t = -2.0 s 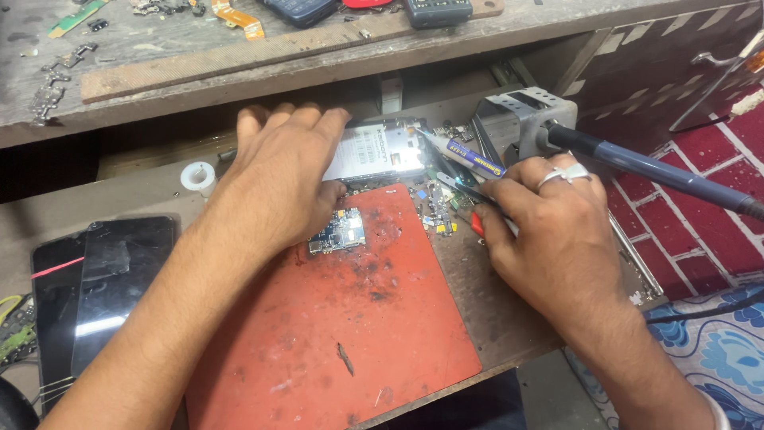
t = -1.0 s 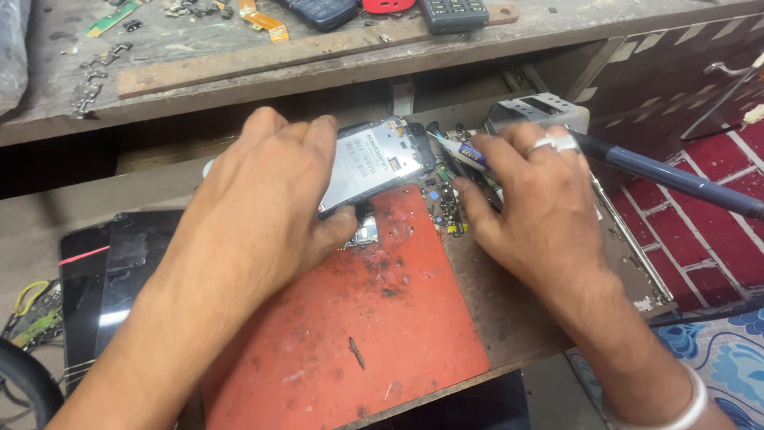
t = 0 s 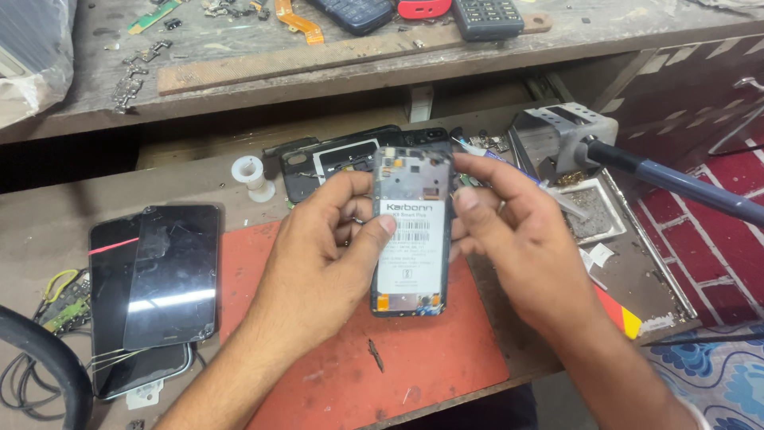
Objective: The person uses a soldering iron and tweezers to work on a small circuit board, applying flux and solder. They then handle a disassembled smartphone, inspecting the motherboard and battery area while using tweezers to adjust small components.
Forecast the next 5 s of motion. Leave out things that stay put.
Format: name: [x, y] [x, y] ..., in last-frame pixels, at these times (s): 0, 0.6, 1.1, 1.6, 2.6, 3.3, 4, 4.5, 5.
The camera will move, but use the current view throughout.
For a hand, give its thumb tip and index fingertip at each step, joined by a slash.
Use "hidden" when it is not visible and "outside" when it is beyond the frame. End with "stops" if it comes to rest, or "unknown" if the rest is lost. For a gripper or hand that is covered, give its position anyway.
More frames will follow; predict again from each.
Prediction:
Karbonn smartphone chassis with white label: [412, 231] [411, 222] [413, 224] [416, 224] [421, 231] [415, 230] [417, 250] [422, 262] [338, 253]
left hand: [388, 223]/[393, 195] [392, 228]/[392, 195] [402, 245]/[377, 135] [405, 252]/[380, 135] [413, 256]/[389, 141] [396, 229]/[370, 133] [398, 244]/[411, 201] [407, 248]/[424, 212] [321, 238]/[338, 195]
right hand: [460, 204]/[448, 165] [405, 303]/[435, 196] [429, 304]/[448, 195] [431, 311]/[445, 211] [449, 311]/[430, 234] [438, 343]/[426, 238] [464, 265]/[453, 217] [473, 251]/[470, 211] [489, 203]/[475, 179]

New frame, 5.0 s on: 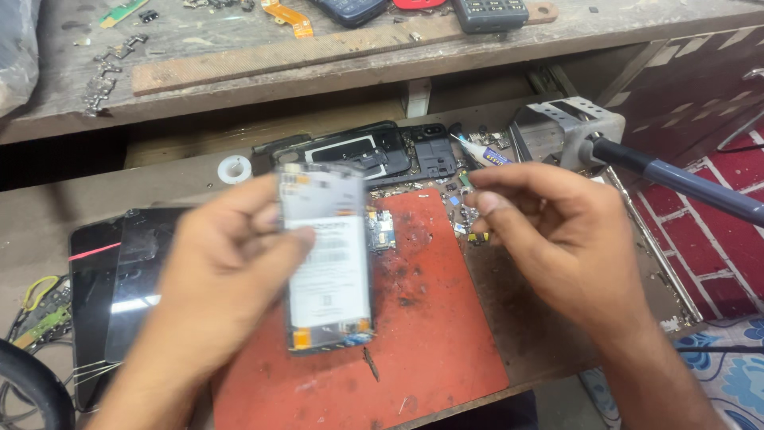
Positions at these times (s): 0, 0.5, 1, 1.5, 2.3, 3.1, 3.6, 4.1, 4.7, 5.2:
Karbonn smartphone chassis with white label: [327, 257] [278, 254] [303, 263] [382, 276] [398, 290] stops
small blue circuit board: [378, 231] [365, 234] [417, 217] [428, 221] [408, 228] [408, 230] [405, 230] stops
left hand: [310, 241]/[327, 195] [259, 235]/[275, 188] [288, 247]/[300, 192] [366, 259]/[370, 212] [384, 273]/[376, 193] [385, 277]/[377, 195] [384, 279]/[378, 196] [386, 279]/[381, 198] [388, 281]/[388, 200] [390, 281]/[390, 201]
right hand: [485, 201]/[471, 176] [394, 256]/[367, 202] [440, 241]/[449, 156] [455, 246]/[482, 157] [439, 254]/[470, 163] [440, 256]/[472, 162] [437, 257]/[465, 164] [431, 261]/[445, 176] stops

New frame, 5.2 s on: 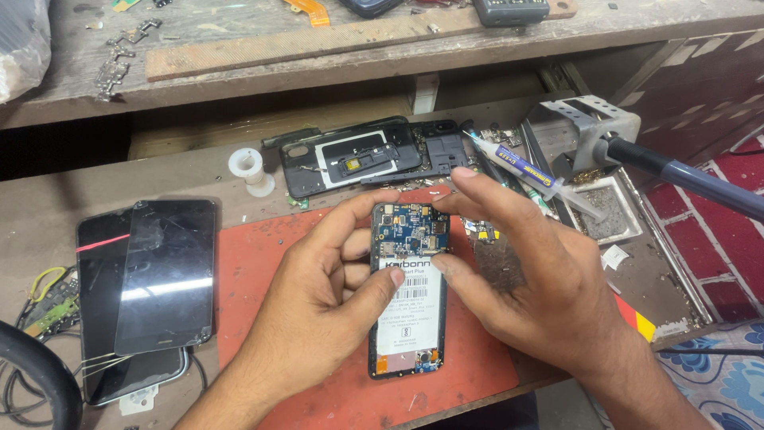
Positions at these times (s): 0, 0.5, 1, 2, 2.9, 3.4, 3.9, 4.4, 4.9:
small blue circuit board: [414, 229] [417, 233] [419, 234] [416, 229] [422, 240] [425, 243] [422, 237] [419, 237] [430, 225]
left hand: [398, 278]/[400, 197] [398, 280]/[402, 198] [400, 282]/[404, 198] [394, 261]/[398, 196] [387, 253]/[411, 229] [392, 257]/[415, 237] [405, 287]/[419, 225] [401, 284]/[415, 227] [392, 273]/[396, 207]
right hand: [441, 261]/[463, 169] [445, 263]/[469, 173] [448, 265]/[472, 172] [438, 282]/[480, 164] [455, 256]/[446, 202] [457, 252]/[452, 218] [445, 265]/[458, 193] [441, 269]/[450, 214] [451, 255]/[459, 199]

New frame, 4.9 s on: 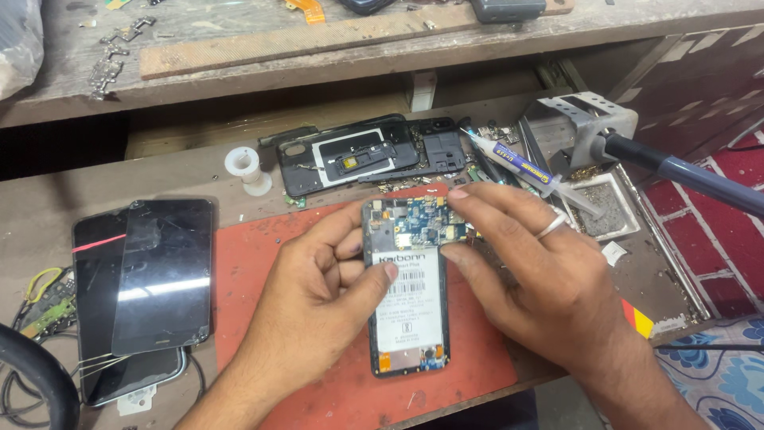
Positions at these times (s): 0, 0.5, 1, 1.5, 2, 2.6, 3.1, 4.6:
small blue circuit board: [429, 222] [436, 210] [420, 220] [420, 221] [416, 221] [413, 224] [413, 226] [418, 240]
left hand: [390, 270]/[395, 205] [386, 263]/[379, 181] [393, 269]/[386, 186] [392, 269]/[385, 186] [393, 272]/[388, 189] [396, 274]/[390, 189] [395, 276]/[393, 191] [394, 257]/[408, 233]
right hand: [450, 252]/[458, 196] [458, 237]/[468, 183] [444, 249]/[444, 213] [444, 255]/[442, 219] [439, 254]/[436, 221] [436, 257]/[431, 224] [453, 259]/[427, 228] [453, 245]/[443, 225]

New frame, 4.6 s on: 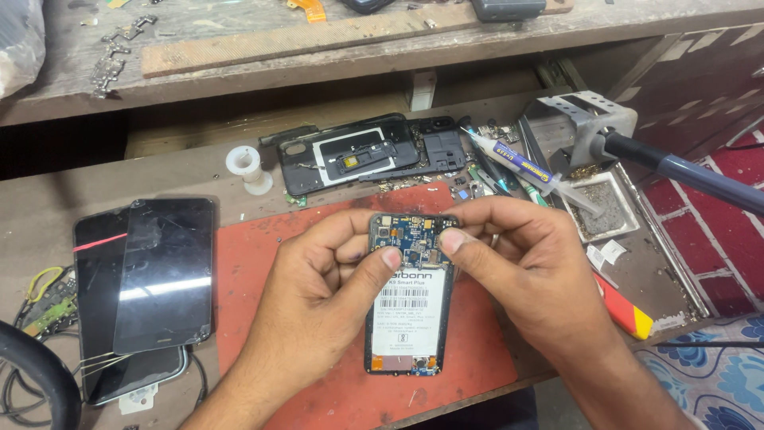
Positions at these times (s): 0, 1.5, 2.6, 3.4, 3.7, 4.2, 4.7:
Karbonn smartphone chassis with white label: [409, 295] [430, 294] [434, 290] [433, 292] stops
small blue circuit board: [418, 240] [444, 260] [449, 251] [446, 239] [445, 239] [443, 236] [438, 237]
left hand: [394, 257]/[408, 233] [413, 282]/[421, 249] [420, 271]/[431, 245] [420, 238]/[434, 232] [418, 239]/[428, 233] [418, 229]/[427, 229] [416, 231]/[425, 235]
right hand: [454, 244]/[443, 224] [456, 273]/[452, 231] [463, 251]/[460, 204] [465, 254]/[459, 224] [463, 256]/[460, 225] [460, 249]/[455, 220] [461, 251]/[452, 221]

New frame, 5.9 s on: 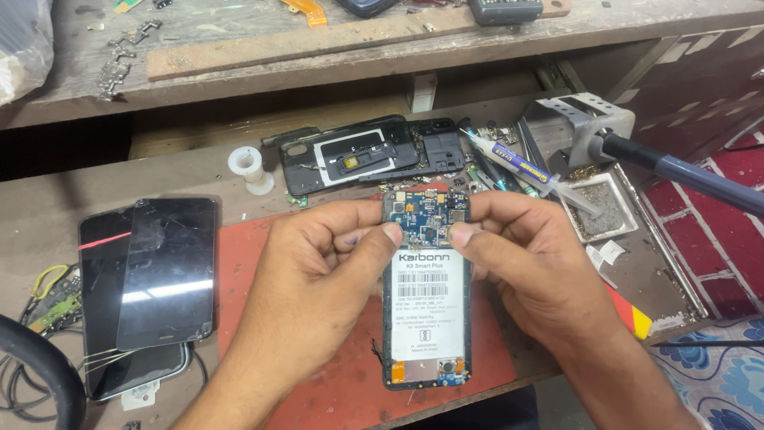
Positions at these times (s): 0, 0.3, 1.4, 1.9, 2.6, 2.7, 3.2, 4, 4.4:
Karbonn smartphone chassis with white label: [426, 289] [431, 295] [418, 291] [430, 296] [430, 299] [428, 299] [411, 289] [370, 293] [370, 291]
small blue circuit board: [430, 219] [432, 222] [420, 226] [437, 246] [431, 239] [429, 240] [409, 228] [360, 231] [360, 230]
left hand: [396, 234]/[420, 223] [384, 227]/[420, 232] [401, 248]/[411, 239] [408, 274]/[419, 258] [406, 257]/[420, 248] [404, 256]/[418, 249] [383, 245]/[396, 239] [341, 240]/[354, 245] [342, 240]/[351, 249]
right hand: [461, 235]/[444, 219] [467, 237]/[452, 222] [469, 233]/[443, 217] [471, 254]/[463, 228] [463, 244]/[454, 221] [461, 242]/[453, 219] [461, 238]/[442, 213] [431, 164]/[426, 150] [393, 143]/[376, 128]

